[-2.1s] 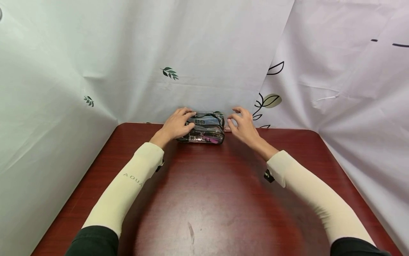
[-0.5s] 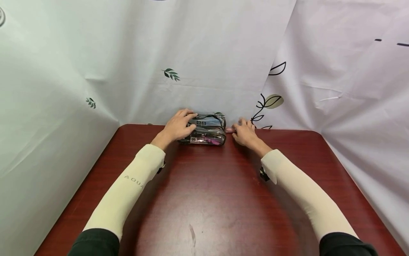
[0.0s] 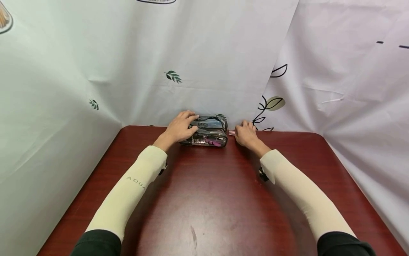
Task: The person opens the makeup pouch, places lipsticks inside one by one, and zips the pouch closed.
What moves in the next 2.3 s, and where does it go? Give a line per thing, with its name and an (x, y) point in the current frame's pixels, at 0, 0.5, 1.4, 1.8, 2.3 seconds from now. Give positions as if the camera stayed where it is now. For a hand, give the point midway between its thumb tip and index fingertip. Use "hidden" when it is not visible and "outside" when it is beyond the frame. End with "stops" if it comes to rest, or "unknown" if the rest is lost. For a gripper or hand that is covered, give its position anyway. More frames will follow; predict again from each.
pink lipstick: (235, 132) (236, 135) (235, 129) (235, 122) (233, 118)
right hand: (235, 134) (235, 136) (233, 130) (232, 123) (229, 118)

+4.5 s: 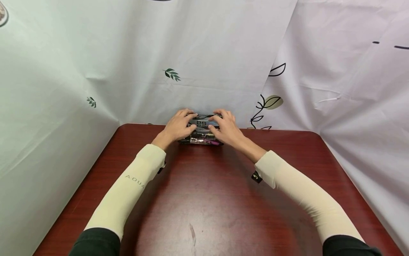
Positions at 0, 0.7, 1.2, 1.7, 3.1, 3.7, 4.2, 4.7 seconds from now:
left hand: (193, 119) (192, 118) (192, 117) (178, 108) (181, 110) (192, 116) stops
right hand: (206, 124) (211, 122) (209, 122) (200, 118) (197, 122) (198, 122) (199, 121) (203, 123)

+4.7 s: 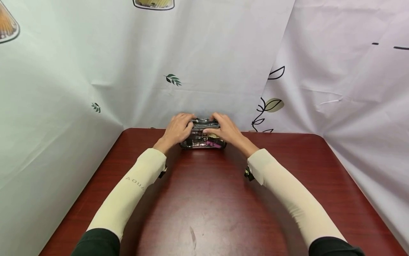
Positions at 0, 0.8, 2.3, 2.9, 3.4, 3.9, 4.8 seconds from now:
clear makeup pouch with black trim: (203, 133) (205, 133) (223, 135) stops
left hand: (191, 118) (195, 119) (215, 121) stops
right hand: (203, 127) (208, 125) (233, 121) (245, 136) (243, 140) (243, 142) (245, 136)

